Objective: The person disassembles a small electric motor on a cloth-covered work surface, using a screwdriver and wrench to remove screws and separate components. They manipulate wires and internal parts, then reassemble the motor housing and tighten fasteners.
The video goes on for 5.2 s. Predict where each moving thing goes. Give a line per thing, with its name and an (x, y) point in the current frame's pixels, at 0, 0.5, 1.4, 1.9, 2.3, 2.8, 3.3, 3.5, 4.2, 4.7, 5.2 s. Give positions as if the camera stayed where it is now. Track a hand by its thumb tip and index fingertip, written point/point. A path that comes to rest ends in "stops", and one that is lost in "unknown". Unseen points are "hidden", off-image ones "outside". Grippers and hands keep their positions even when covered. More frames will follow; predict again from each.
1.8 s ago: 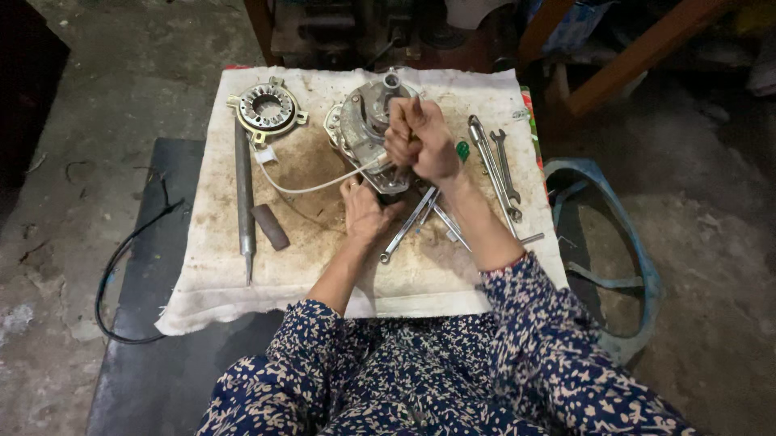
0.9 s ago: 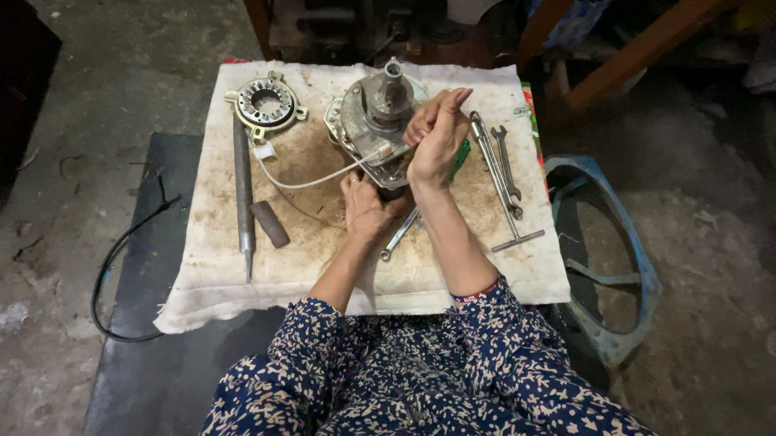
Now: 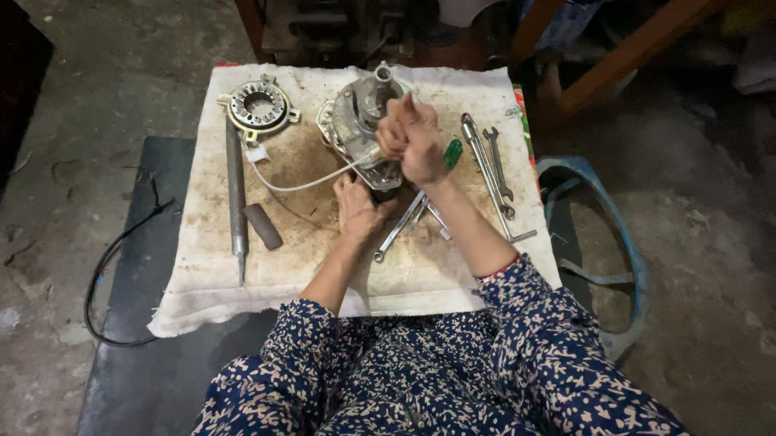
brown-handled screwdriver: hidden hidden (401, 156) (411, 147) (396, 139) hidden hidden hidden (409, 141) (398, 156) (403, 145)
right hand: (417, 99)/(406, 139) (417, 88)/(405, 107) (409, 97)/(403, 114) (415, 110)/(419, 101) (378, 117)/(371, 131) (408, 108)/(407, 141) (423, 104)/(407, 129) (398, 113)/(389, 124) (405, 147)/(411, 119) (393, 153)/(395, 139) (397, 109)/(388, 141)

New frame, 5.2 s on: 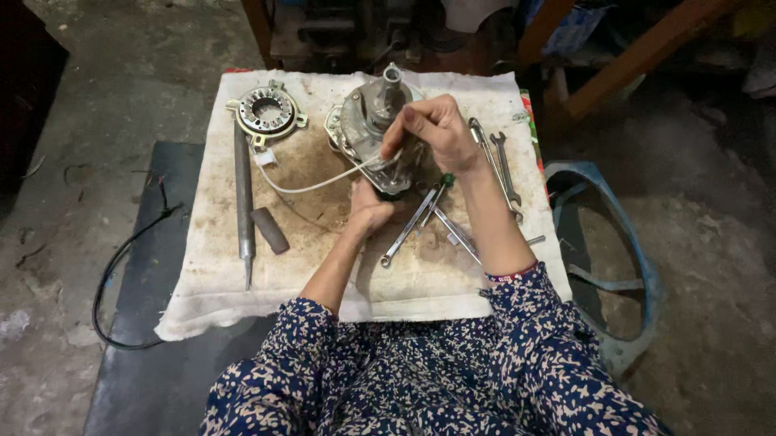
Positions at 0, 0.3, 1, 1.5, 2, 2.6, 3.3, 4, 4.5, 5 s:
metal electric motor with white cable: (373, 131) (375, 127) (384, 122) (393, 113) (395, 142) (400, 149) (407, 142) (397, 142) stops
green-handled screwdriver: (447, 180) (447, 180) (447, 180) (447, 180) (447, 180) (447, 180) (447, 180) (447, 180) (447, 180) (468, 179)
brown-handled screwdriver: (412, 148) (413, 142) (442, 149) (450, 188) stops
left hand: (406, 202)/(383, 169) (399, 202)/(397, 179) (394, 200)/(391, 180) (370, 191)/(368, 175) (360, 198)/(358, 183) (359, 201)/(363, 185) (371, 206)/(370, 179) (363, 203)/(358, 179) (384, 202)/(358, 178) (382, 199)/(341, 159)
right hand: (406, 113)/(397, 144) (409, 111)/(402, 123) (445, 152)/(454, 147) (422, 130)/(427, 97) (419, 182)/(434, 138) (436, 195)/(445, 148) (443, 178)/(463, 133) (420, 174)/(435, 135) (477, 149)/(479, 129) (466, 169)/(481, 145)

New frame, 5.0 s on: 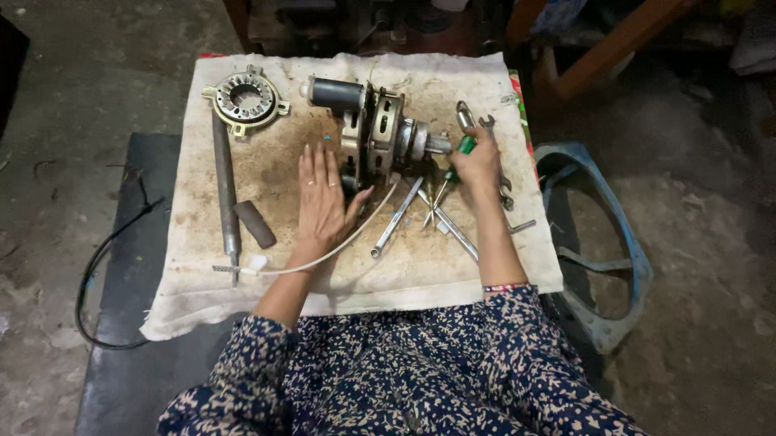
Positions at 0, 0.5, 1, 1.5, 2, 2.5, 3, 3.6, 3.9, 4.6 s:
green-handled screwdriver: (453, 171) (486, 159) (437, 179) (429, 186) (427, 198) (445, 199) (449, 196) (430, 189) stops
left hand: (369, 190)/(325, 149) (385, 275)/(370, 257) (386, 222)/(376, 217) (368, 204)/(347, 170) (377, 192)/(335, 153) (369, 191)/(341, 167) stops
right hand: (455, 157)/(470, 132) (512, 141)/(530, 120) (450, 177)/(462, 163) (433, 206)/(448, 203) (425, 220)/(428, 214) (461, 213)/(463, 209) (474, 204)/(474, 203) (453, 194)/(455, 197) stops

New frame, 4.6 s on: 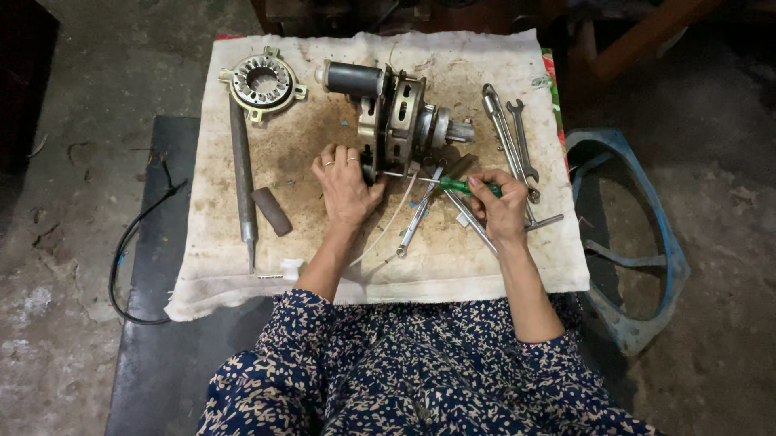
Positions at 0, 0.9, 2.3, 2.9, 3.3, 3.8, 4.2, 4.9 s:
right hand: (473, 180)/(473, 181) (470, 178)/(471, 175) (450, 187)/(459, 172) (449, 181)/(464, 170) (450, 168)/(465, 171) (451, 182)/(460, 173) (452, 175)/(462, 173) (447, 183)/(459, 177)

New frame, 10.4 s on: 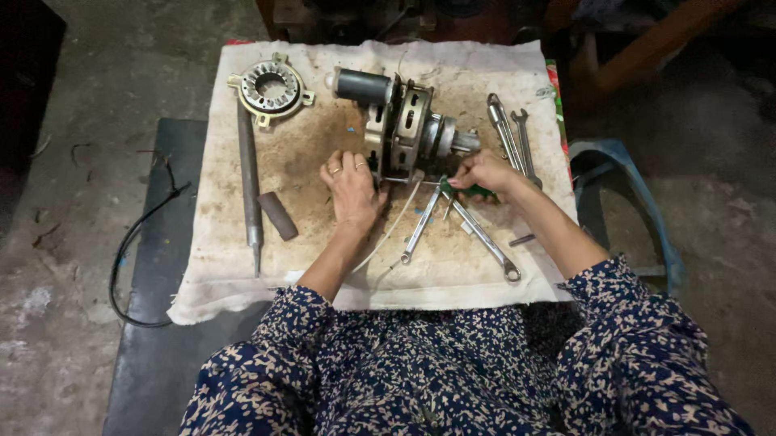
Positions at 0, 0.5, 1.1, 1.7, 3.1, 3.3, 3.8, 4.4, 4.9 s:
green-handled screwdriver: (446, 185) (445, 187) (447, 188) (444, 185) (444, 186) (444, 187) (444, 189) (486, 194) (483, 201)
left hand: (386, 185)/(361, 162) (386, 187)/(362, 162) (384, 186)/(361, 162) (386, 186)/(362, 162) (382, 189)/(360, 160) (384, 186)/(361, 161) (385, 187)/(360, 161) (373, 168)/(332, 131) (404, 107)/(367, 78)
right hand: (452, 184)/(459, 188) (457, 202)/(467, 180) (462, 182)/(468, 188) (450, 191)/(461, 181) (441, 192)/(467, 193) (442, 193)/(464, 193) (443, 190)/(464, 198) (480, 198)/(499, 198) (486, 204)/(504, 204)

